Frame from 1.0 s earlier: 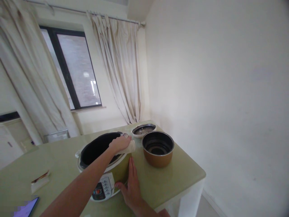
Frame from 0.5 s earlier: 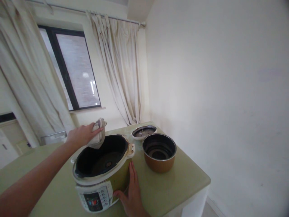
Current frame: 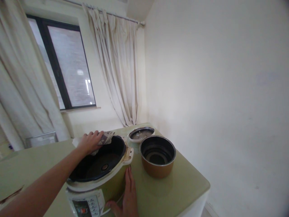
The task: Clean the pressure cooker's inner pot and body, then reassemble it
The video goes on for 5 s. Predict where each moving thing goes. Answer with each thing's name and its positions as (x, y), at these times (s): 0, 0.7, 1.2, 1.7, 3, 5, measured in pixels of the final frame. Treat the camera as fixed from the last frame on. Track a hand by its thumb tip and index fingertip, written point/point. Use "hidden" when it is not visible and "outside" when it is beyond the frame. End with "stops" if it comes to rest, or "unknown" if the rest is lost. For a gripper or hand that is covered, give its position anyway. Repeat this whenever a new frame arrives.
white patterned cloth: (103, 140) (114, 146) (110, 161) (92, 151) (95, 157) (99, 163)
left hand: (100, 142)/(102, 133) (110, 151)/(115, 140) (117, 161)/(122, 157) (94, 154)/(98, 157) (97, 159)/(103, 155) (92, 168)/(97, 160)
right hand: (107, 206)/(128, 171) (108, 203)/(128, 170) (108, 203)/(128, 170) (116, 193)/(130, 169) (101, 173)/(109, 170) (105, 169)/(110, 171)

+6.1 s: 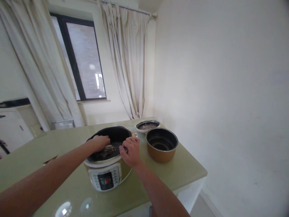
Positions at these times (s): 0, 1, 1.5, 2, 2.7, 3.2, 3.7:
white patterned cloth: hidden hidden (115, 146) (106, 145) (117, 137) (119, 138) (120, 139)

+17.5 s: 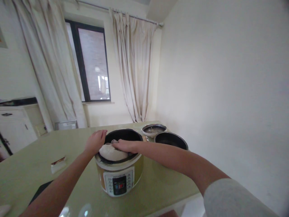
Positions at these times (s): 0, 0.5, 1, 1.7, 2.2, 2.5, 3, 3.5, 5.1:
white patterned cloth: (112, 153) (123, 142) (131, 134) (90, 148) (66, 196) stops
copper-colored inner pot: (171, 142) (171, 142) (171, 142) (171, 142) (172, 154) (172, 156) (145, 125) (119, 138) (122, 145)
white pressure cooker lid: (154, 130) (154, 130) (154, 130) (154, 130) (154, 130) (154, 130) (154, 130) (154, 130) (173, 143)
right hand: (109, 145)/(113, 150) (132, 169)/(132, 153) (130, 171)/(131, 155) (140, 164)/(142, 148) (178, 165)/(174, 162) (181, 160)/(182, 161) (153, 131)/(155, 128) (129, 144)/(128, 138) (187, 152)/(189, 154)

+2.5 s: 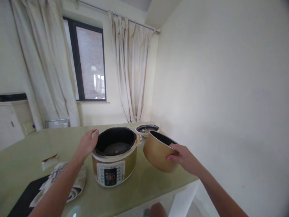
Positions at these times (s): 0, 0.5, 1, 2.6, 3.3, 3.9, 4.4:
copper-colored inner pot: (161, 151) (138, 122) (113, 134) (116, 140) stops
white pressure cooker lid: (147, 129) (147, 129) (147, 129) (165, 142) (156, 132) (133, 148) (130, 124)
left hand: (98, 131)/(98, 132) (99, 128)/(103, 131) (83, 131)/(97, 127) (98, 130)/(104, 133) (141, 134)/(146, 137) unknown
right hand: (169, 155)/(170, 156) (145, 128)/(147, 126) (122, 140)/(122, 135) (175, 149)/(178, 151) (176, 146)/(173, 141) (157, 156)/(152, 154) (160, 152)/(155, 148)

